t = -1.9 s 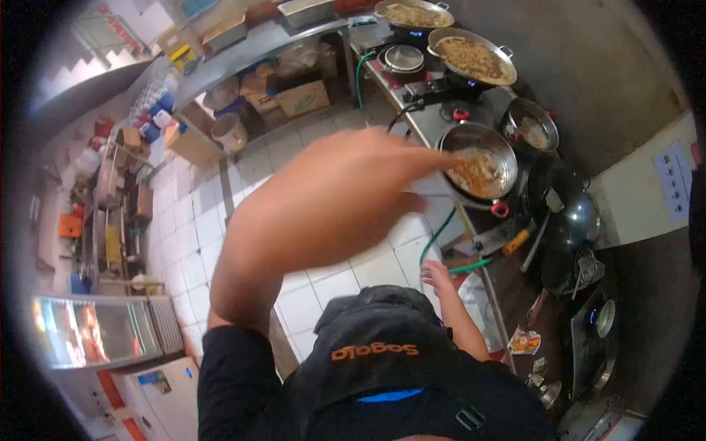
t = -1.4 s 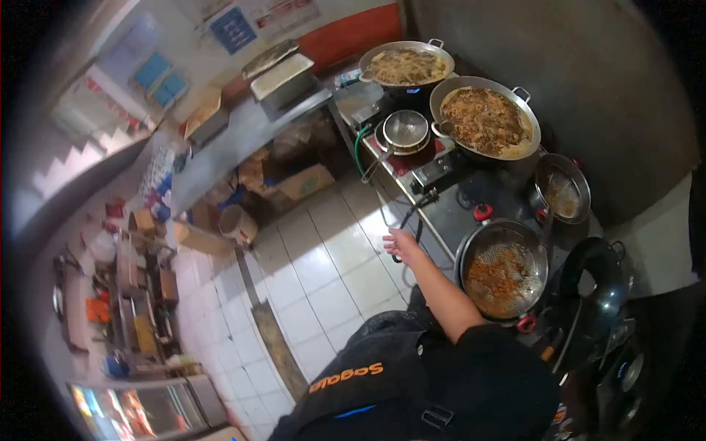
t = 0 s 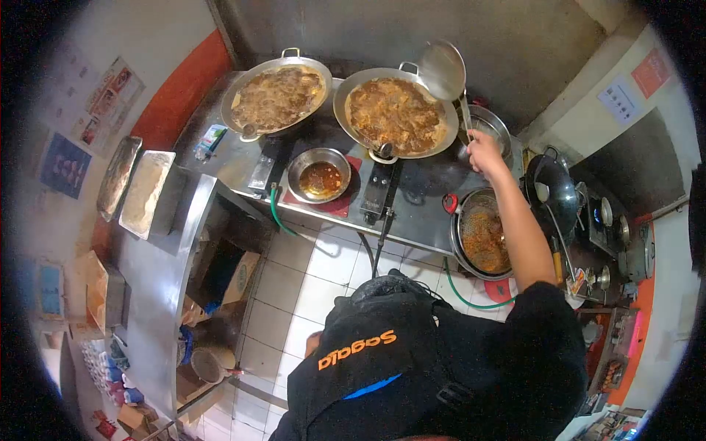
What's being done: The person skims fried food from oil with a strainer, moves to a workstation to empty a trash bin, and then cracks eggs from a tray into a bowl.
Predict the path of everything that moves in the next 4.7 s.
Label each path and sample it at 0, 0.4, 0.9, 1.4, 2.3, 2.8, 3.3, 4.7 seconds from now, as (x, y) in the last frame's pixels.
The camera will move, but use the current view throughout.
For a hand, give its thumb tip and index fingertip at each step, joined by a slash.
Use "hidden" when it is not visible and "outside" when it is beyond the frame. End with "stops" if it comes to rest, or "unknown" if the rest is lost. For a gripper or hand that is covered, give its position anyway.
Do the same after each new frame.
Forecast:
long-handled round mesh strainer: (442, 71) (446, 105) (438, 129) (448, 123) (445, 111) (445, 109) (455, 112) (480, 93)
small clump of fried batter bits: hidden hidden hidden (432, 119) (436, 107) (439, 104) (453, 104) hidden
left hand: (321, 335)/(320, 331) (310, 349)/(308, 344) (311, 331)/(312, 327) (308, 330)/(307, 326) (311, 328)/(312, 327) (312, 332)/(313, 331) (313, 333)/(314, 332) (320, 331)/(323, 329)
right hand: (470, 146)/(465, 134) (455, 143)/(451, 142) (450, 154)/(453, 154) (461, 156)/(462, 159) (470, 174)/(467, 165) (469, 179)/(465, 170) (479, 175)/(476, 167) (496, 152)/(493, 143)

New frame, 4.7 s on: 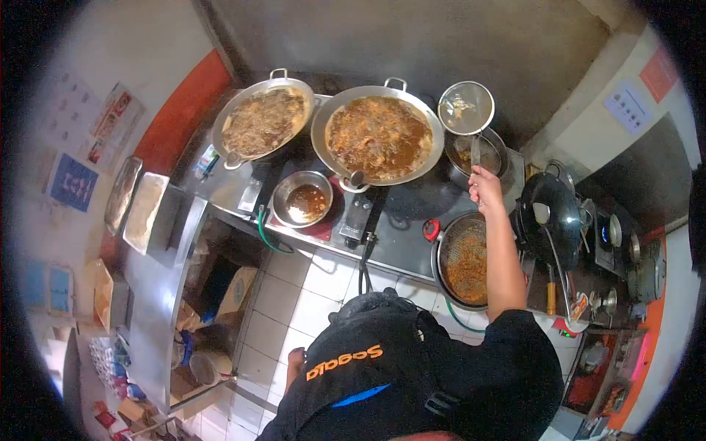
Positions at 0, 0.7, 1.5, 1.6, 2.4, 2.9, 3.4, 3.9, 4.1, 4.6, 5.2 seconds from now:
long-handled round mesh strainer: (466, 108) (367, 157) (394, 136) (394, 136) (403, 139) (399, 122) (425, 115) (386, 146) (372, 145) (384, 141) (400, 115)
left hand: (303, 347)/(306, 345) (310, 362)/(313, 361) (304, 349)/(307, 349) (304, 348)/(307, 346) (307, 352)/(309, 351) (299, 345)/(301, 343) (306, 351)/(308, 348) (321, 367)/(320, 366) (317, 366)/(318, 366) (318, 369)/(318, 367) (308, 357)/(311, 356)
right hand: (474, 178)/(473, 167) (398, 174)/(396, 172) (429, 166)/(427, 161) (431, 165)/(430, 160) (453, 181)/(451, 174) (453, 179)/(442, 169) (449, 161)/(445, 161) (420, 161)/(416, 163) (408, 162)/(405, 161) (430, 163)/(425, 160) (443, 164)/(437, 156)

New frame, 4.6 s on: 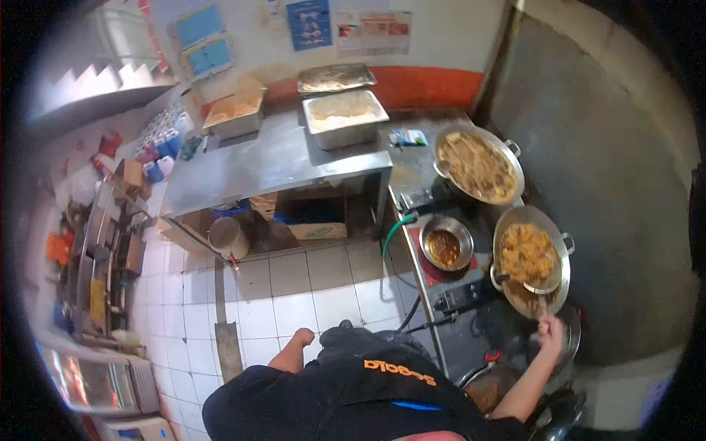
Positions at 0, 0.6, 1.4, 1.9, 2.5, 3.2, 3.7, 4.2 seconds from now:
long-handled round mesh strainer: (538, 273) (566, 272) (563, 212) (513, 162) (494, 162) (506, 155) stops
left hand: (306, 343)/(307, 341) (315, 329)/(317, 331) (317, 327)/(317, 326) (311, 281)/(311, 281) (320, 247)/(321, 250) (324, 238)/(327, 242) (322, 239)/(325, 242) (318, 240)/(320, 244)
right hand: (545, 316)/(544, 311) (555, 326)/(556, 317) (554, 270)/(554, 261) (500, 198)/(497, 198) (488, 192)/(490, 192) (499, 198)/(499, 197) (497, 189)/(497, 187) (501, 193)/(504, 191)

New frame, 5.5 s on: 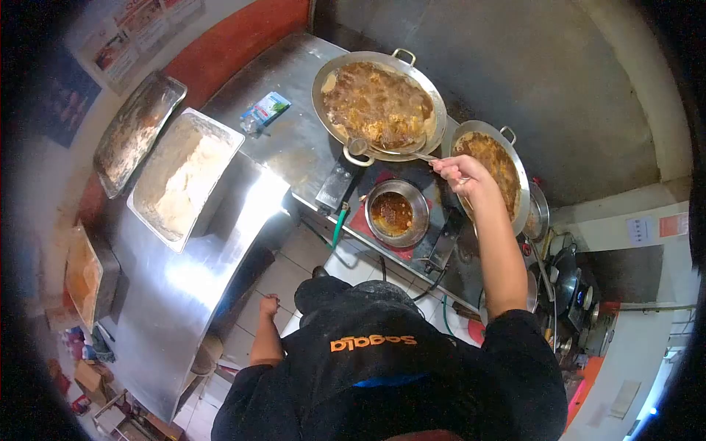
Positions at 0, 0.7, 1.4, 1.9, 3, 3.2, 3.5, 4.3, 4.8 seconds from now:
long-handled round mesh strainer: (402, 136) (413, 137) (410, 124) (434, 106) (437, 120) (441, 109) (434, 74) (399, 73) (410, 67)
left hand: (274, 297)/(278, 295) (277, 296)/(281, 295) (277, 294)/(280, 293) (273, 299)/(277, 298) (273, 298)/(278, 297) (272, 293)/(275, 294) (269, 299)/(272, 303) (272, 320)/(275, 321) (266, 299)/(269, 306)
right hand: (442, 163)/(436, 162) (461, 176)/(458, 173) (410, 174)/(411, 173) (449, 179)/(448, 162) (452, 176)/(449, 165) (455, 173)/(452, 161) (466, 136)/(461, 125) (464, 133)/(452, 120) (453, 138)/(446, 125)

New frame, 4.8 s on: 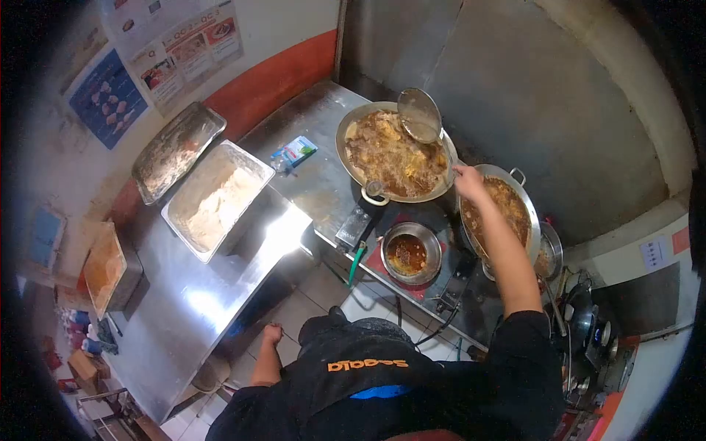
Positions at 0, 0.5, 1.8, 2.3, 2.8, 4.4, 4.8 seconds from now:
long-handled round mesh strainer: (419, 115) (407, 125) (411, 131) (416, 130) (408, 137) (426, 153) (427, 159)
left hand: (280, 325)/(283, 331) (285, 347)/(289, 349) (286, 340)/(289, 341) (285, 336)/(288, 337) (286, 331)/(289, 334) (287, 346)/(288, 344) (278, 324)/(279, 326)
right hand: (458, 178)/(452, 167) (432, 173)/(428, 172) (432, 184)/(430, 175) (439, 195)/(433, 183) (432, 205)/(427, 190) (440, 234)/(438, 221) (433, 237)/(432, 224)

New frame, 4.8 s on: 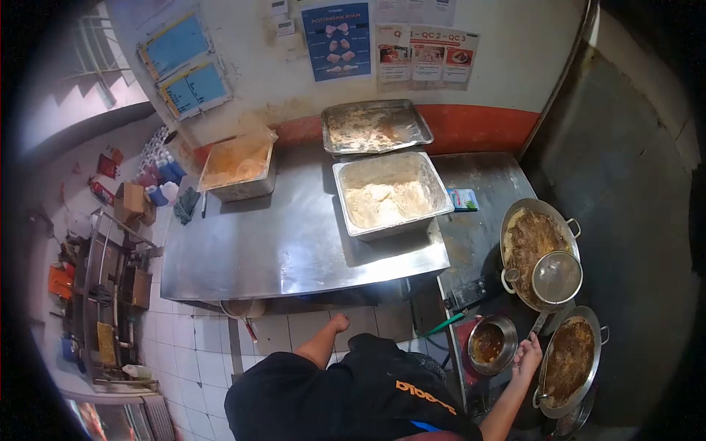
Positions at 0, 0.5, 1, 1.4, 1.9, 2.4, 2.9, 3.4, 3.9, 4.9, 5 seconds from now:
long-handled round mesh strainer: (556, 277) (543, 318) (497, 347) (501, 339) stops
left hand: (348, 320)/(346, 322) (341, 334)/(339, 333) (419, 315)/(417, 315) (447, 296)/(444, 302) (446, 293)/(445, 298) (447, 294)/(445, 299) (447, 298)/(444, 305) (336, 338)/(335, 333) (313, 339)/(313, 336) (366, 360)/(368, 356) (367, 358)/(368, 354)
right hand: (529, 341)/(534, 331) (495, 402)/(497, 391) (452, 409)/(455, 401) (439, 398)/(439, 388) (310, 431)/(307, 427) (289, 416)/(284, 411) (283, 420)/(280, 416) (291, 418)/(289, 413) outside outside outside

